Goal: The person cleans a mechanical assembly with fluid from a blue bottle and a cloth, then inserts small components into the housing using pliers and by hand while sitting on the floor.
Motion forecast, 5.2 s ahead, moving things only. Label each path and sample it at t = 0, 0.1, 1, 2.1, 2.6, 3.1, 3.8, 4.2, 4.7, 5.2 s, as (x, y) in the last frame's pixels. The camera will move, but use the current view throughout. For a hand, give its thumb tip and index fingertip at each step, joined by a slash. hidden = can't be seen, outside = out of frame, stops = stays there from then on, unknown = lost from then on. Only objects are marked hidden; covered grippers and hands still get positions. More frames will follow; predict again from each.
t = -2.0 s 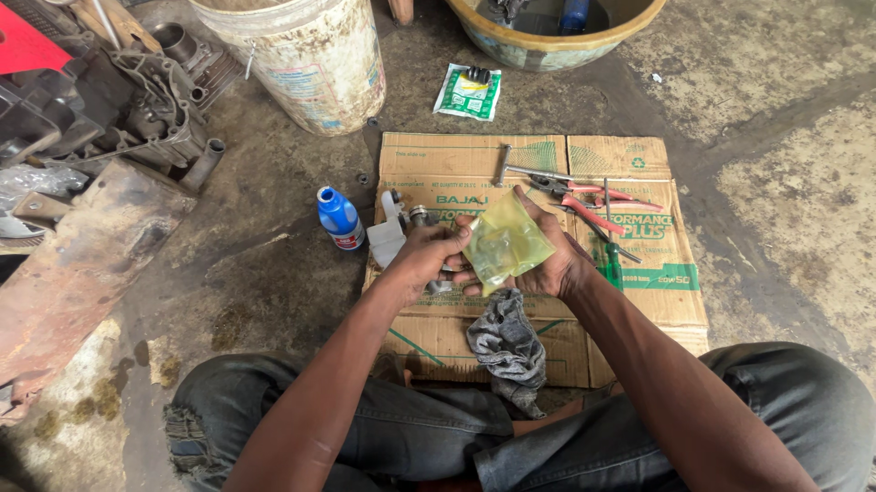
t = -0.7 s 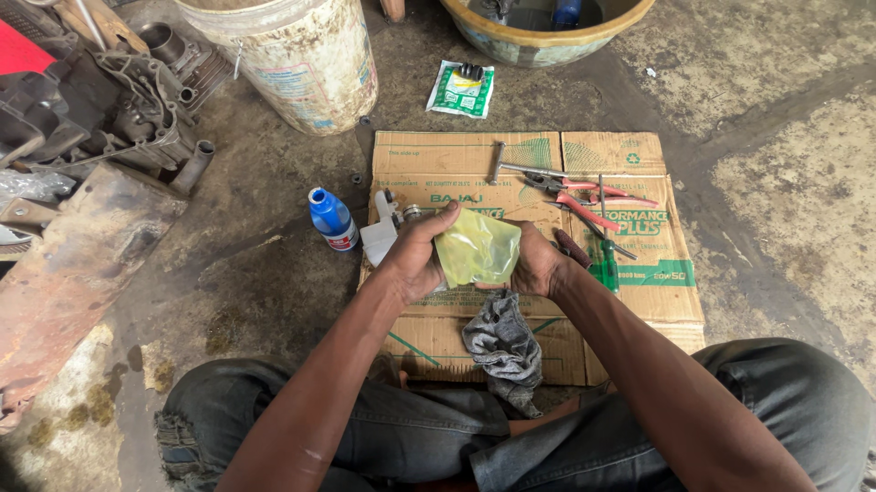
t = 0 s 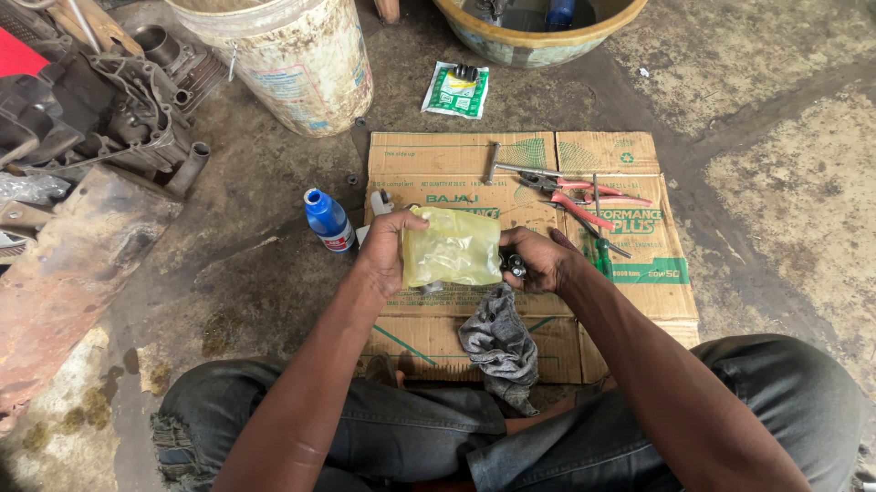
yellow plastic bag: (452, 247) (453, 250) (484, 270) (470, 257) (459, 261) (464, 254) (461, 244) (461, 242) (464, 246) (473, 253)
bunch of metal pistons with springs: (513, 264) (516, 265) (494, 248) (476, 243) (465, 240) (461, 236) (458, 235) (457, 236) (461, 237) (470, 244)
left hand: (420, 222)/(438, 219) (419, 223)/(440, 219) (463, 232)/(488, 230) (444, 220)/(486, 222) (449, 222)/(478, 218) (444, 221)/(477, 221) (443, 218)/(472, 218) (440, 220)/(465, 218) (445, 221)/(473, 218) (454, 225)/(482, 226)
right hand: (492, 237)/(489, 247) (492, 239)/(488, 250) (474, 218)/(476, 235) (510, 236)/(487, 209) (484, 255)/(466, 217) (501, 230)/(475, 205) (552, 249)/(547, 232) (560, 249)/(552, 242) (536, 214)/(539, 215) (506, 214)/(497, 208)

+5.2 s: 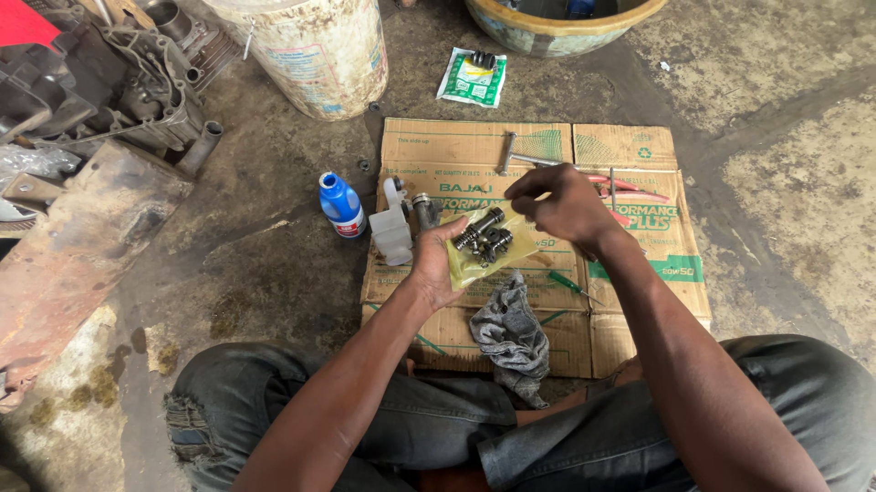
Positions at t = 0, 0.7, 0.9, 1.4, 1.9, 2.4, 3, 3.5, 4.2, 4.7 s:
yellow plastic bag: (489, 245) (524, 212) (554, 193) stops
bunch of metal pistons with springs: (485, 235) (515, 208) (544, 193) (555, 205) stops
silver metal cylinder housing: (424, 213) (424, 213) (424, 213) (424, 213) (424, 213) (424, 213) (434, 219) (490, 211) (458, 244) (453, 238)
left hand: (463, 216)/(491, 218) (488, 177)/(520, 189) (514, 161)/(539, 179) (531, 166)/(515, 175) (500, 203)/(496, 202) (454, 224)/(449, 221) (459, 244)/(430, 253) (452, 229)/(449, 223) (470, 234)/(465, 240) (461, 230)/(460, 237)
right hand: (517, 206)/(508, 199) (540, 189)/(522, 189) (561, 177)/(548, 180) (567, 216)/(559, 199) (562, 219)/(570, 203) (531, 217)/(524, 211) (513, 231)/(515, 223) (507, 210)/(508, 189) (489, 215)/(481, 229) (548, 220)/(556, 215)

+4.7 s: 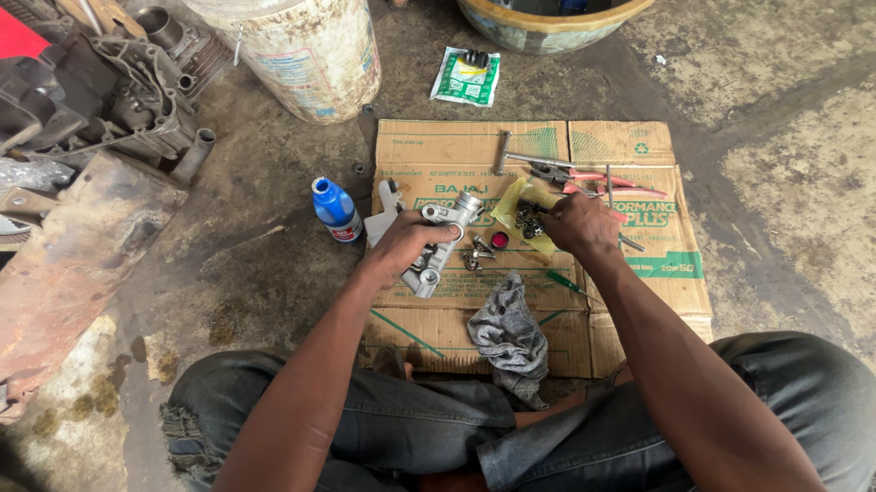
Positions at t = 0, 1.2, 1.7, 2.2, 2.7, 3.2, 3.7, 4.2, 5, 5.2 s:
left hand: (454, 234)/(453, 241) (441, 207)/(453, 224) (443, 208)/(454, 226) (446, 208)/(456, 228) (428, 195)/(449, 212) (435, 201)/(453, 218) (436, 207)/(450, 216) (445, 214)/(459, 225) (447, 215)/(461, 231) (458, 222)/(468, 237)
right hand: (543, 221)/(551, 216) (512, 247)/(502, 241) (501, 243)/(503, 243) (495, 242)/(501, 236) (501, 238)/(502, 238) (505, 232)/(506, 231) (505, 233)/(506, 231) (489, 214)/(484, 214) (470, 236)/(462, 233) (472, 237)/(465, 228)

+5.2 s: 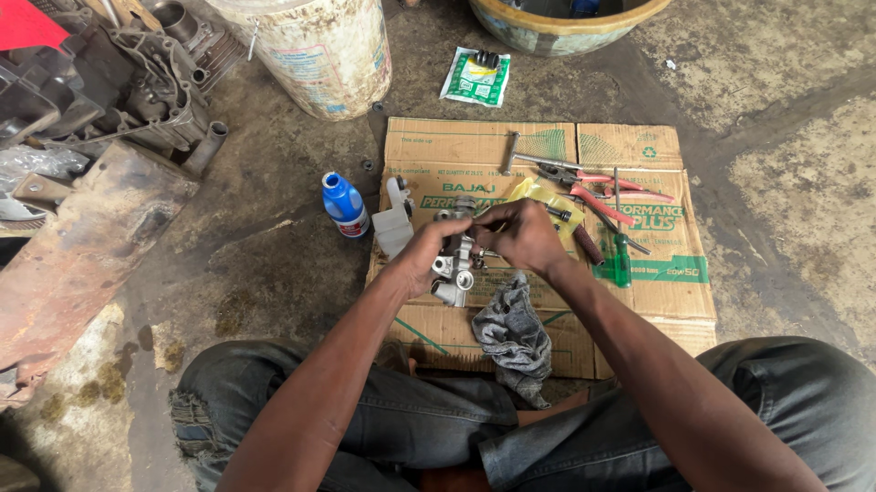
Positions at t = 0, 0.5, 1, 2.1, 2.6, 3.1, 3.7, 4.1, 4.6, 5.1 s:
silver metal cylinder housing: (458, 254) (459, 255) (463, 257) (471, 249) (469, 252) (472, 253) (477, 251) (440, 226) stops
left hand: (466, 221)/(476, 236) (469, 239)/(478, 242) (468, 247)/(482, 243) (473, 213)/(490, 230) (457, 196)/(485, 233) (473, 203)/(489, 221) (493, 222)/(495, 233) (428, 175)/(448, 193) stops
right hand: (479, 236)/(473, 227) (479, 242)/(491, 196) (478, 235)/(500, 190) (478, 221)/(494, 183) (492, 228)/(498, 180) (486, 225)/(500, 177) (485, 227)/(499, 182) (525, 211)/(531, 192) (542, 238)/(533, 230) (526, 226)/(525, 219)

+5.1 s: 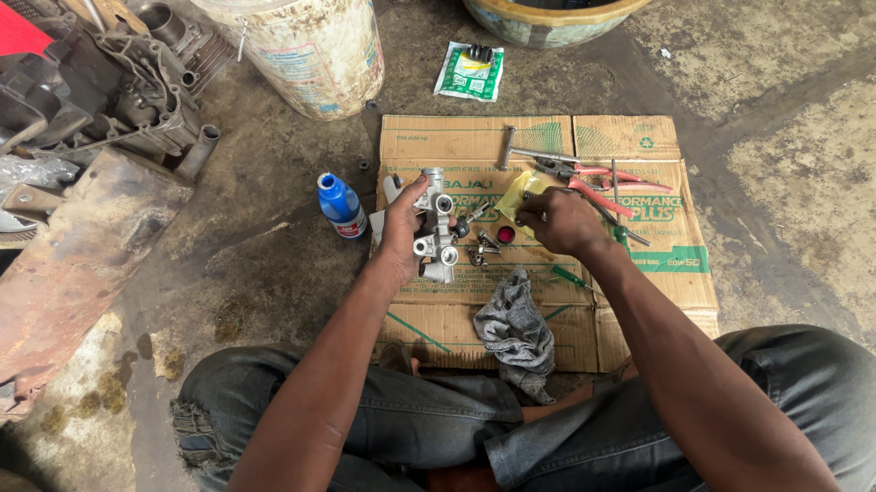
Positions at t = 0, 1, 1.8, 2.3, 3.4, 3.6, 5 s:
right hand: (523, 220)/(522, 213) (512, 239)/(500, 236) (508, 233)/(514, 238) (501, 237)/(508, 232) (508, 222)/(513, 220) (508, 218)/(512, 214) (462, 253)/(456, 241)

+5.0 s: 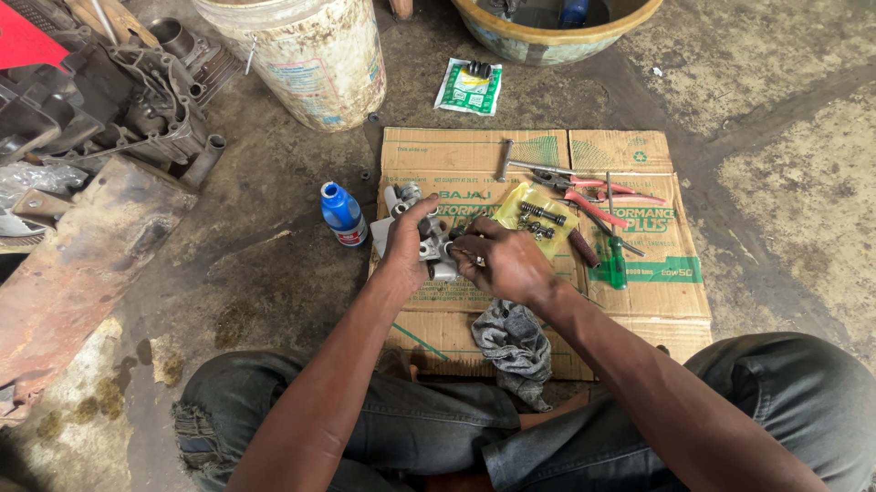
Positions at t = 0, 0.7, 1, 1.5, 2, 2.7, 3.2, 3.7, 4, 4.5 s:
left hand: (433, 197)/(437, 206) (463, 226)/(464, 224) (459, 226)/(459, 222) (451, 222)/(450, 215) (461, 222)/(456, 217) (456, 227)/(455, 216) (458, 225)/(456, 214) (444, 219)/(441, 208) (446, 225)/(444, 218) (453, 231)/(452, 225)
right hand: (462, 260)/(457, 248) (465, 266)/(478, 217) (466, 261)/(484, 214) (475, 260)/(479, 212) (472, 256)/(478, 218) (471, 259)/(479, 217) (468, 257)/(480, 211) (498, 277)/(488, 240) (516, 314)/(496, 312) (515, 307)/(489, 301)

